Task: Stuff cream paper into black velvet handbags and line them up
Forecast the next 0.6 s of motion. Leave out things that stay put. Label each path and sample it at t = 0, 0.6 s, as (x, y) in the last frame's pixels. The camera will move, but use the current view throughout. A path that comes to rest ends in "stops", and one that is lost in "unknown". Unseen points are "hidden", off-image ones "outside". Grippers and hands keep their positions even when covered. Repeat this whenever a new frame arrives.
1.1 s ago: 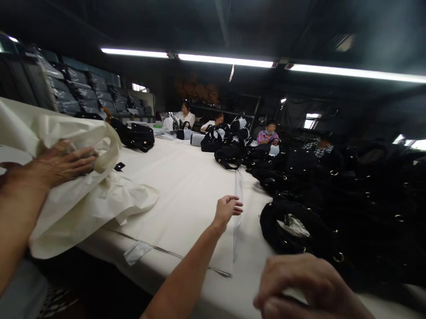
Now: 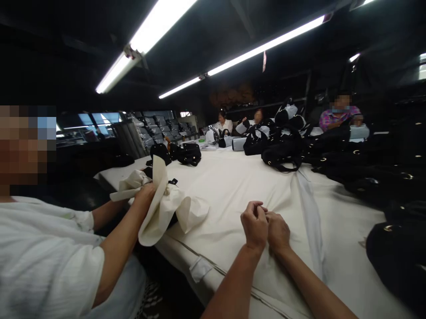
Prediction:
cream paper sheet: (236, 202) (226, 196)

